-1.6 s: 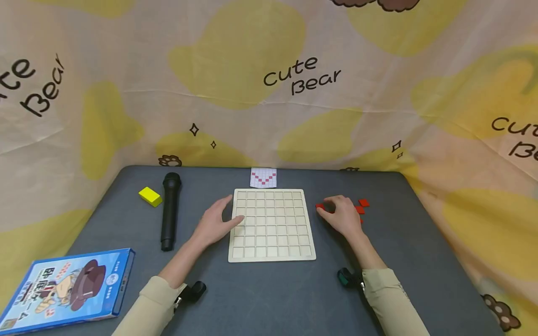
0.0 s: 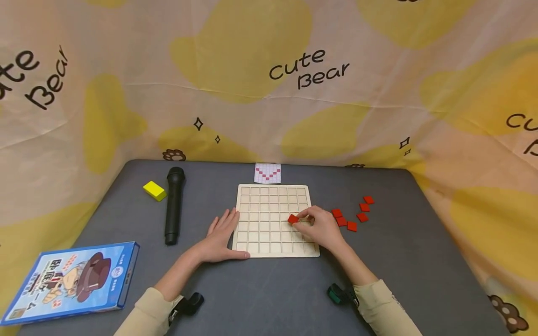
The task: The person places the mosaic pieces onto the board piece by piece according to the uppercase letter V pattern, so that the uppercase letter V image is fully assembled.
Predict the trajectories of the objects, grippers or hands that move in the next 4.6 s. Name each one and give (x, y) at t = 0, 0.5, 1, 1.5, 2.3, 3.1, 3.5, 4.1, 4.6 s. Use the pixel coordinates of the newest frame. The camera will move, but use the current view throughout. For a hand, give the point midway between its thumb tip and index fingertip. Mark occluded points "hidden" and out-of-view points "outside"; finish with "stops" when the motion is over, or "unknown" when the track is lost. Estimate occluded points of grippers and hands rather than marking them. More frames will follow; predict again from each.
red square mosaic tile: (293, 219) (276, 236) stops
red square mosaic tile: (337, 213) (337, 213) (337, 213) (337, 213) (334, 212) (300, 214) (274, 220) (266, 224) (265, 226)
right hand: (293, 223) (276, 237) (281, 233) (328, 216) (332, 214) (297, 216) (271, 222) (262, 226) (277, 222)

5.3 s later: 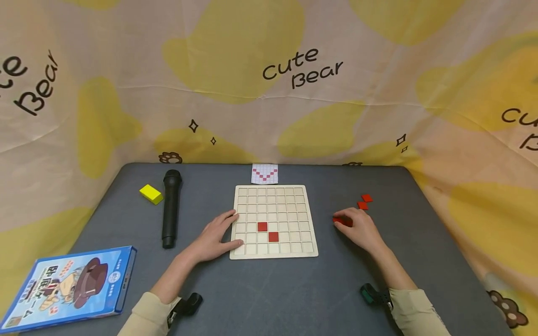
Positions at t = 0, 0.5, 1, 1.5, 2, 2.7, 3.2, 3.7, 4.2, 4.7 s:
red square mosaic tile: (338, 220) (335, 222) (331, 219) (308, 216) (274, 217) (251, 217) stops
right hand: (332, 220) (338, 223) (331, 222) (308, 219) (273, 220) (250, 218) (251, 218) (278, 215) (316, 219) (345, 224)

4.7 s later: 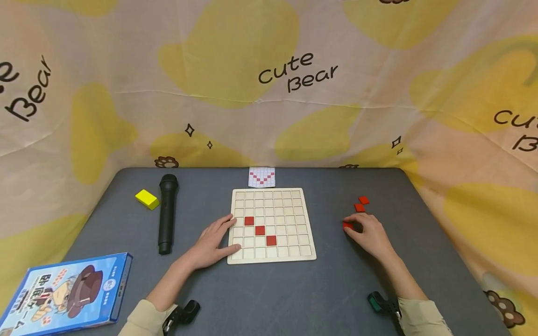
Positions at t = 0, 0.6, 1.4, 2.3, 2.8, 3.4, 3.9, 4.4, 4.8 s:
red square mosaic tile: (346, 226) (347, 227) (312, 218) (259, 213) (243, 212) stops
right hand: (342, 226) (348, 229) (311, 220) (258, 214) (242, 212) (240, 212) (274, 208) (314, 209) (339, 213)

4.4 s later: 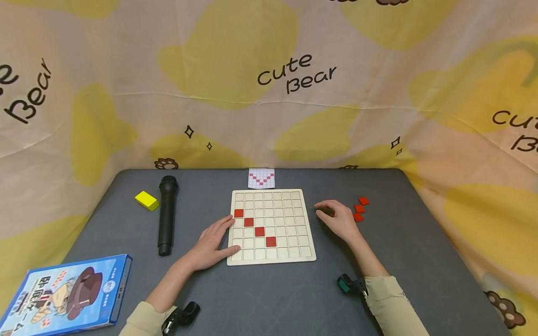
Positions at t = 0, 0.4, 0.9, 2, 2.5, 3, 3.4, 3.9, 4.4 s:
red square mosaic tile: (358, 217) (359, 217) (360, 217) (352, 217) (332, 216) (310, 218) (291, 224) (282, 229) (280, 231)
right hand: (313, 210) (338, 214) (363, 217) (353, 220) (333, 219) (310, 220) (292, 227) (283, 231) (283, 231)

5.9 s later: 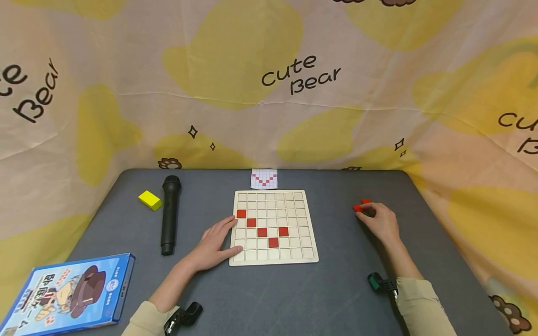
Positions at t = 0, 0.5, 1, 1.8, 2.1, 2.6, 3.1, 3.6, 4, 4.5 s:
red square mosaic tile: (357, 208) (358, 209) (354, 210) (320, 212) (306, 216) (294, 221) stops
right hand: (357, 211) (359, 211) (355, 211) (319, 215) (306, 219) (294, 222) (293, 222) (300, 218) (327, 211) (358, 204)

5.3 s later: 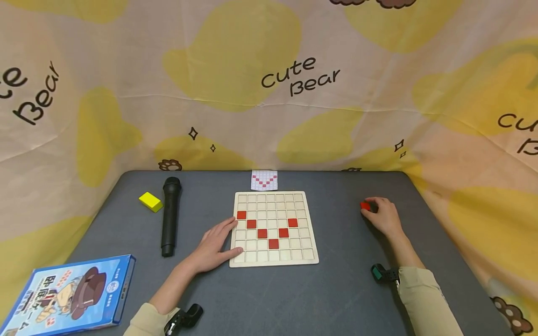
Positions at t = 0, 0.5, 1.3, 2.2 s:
red square mosaic tile: (365, 205) (362, 209) (341, 210) (304, 212)
right hand: (363, 206) (360, 210) (340, 212) (303, 213)

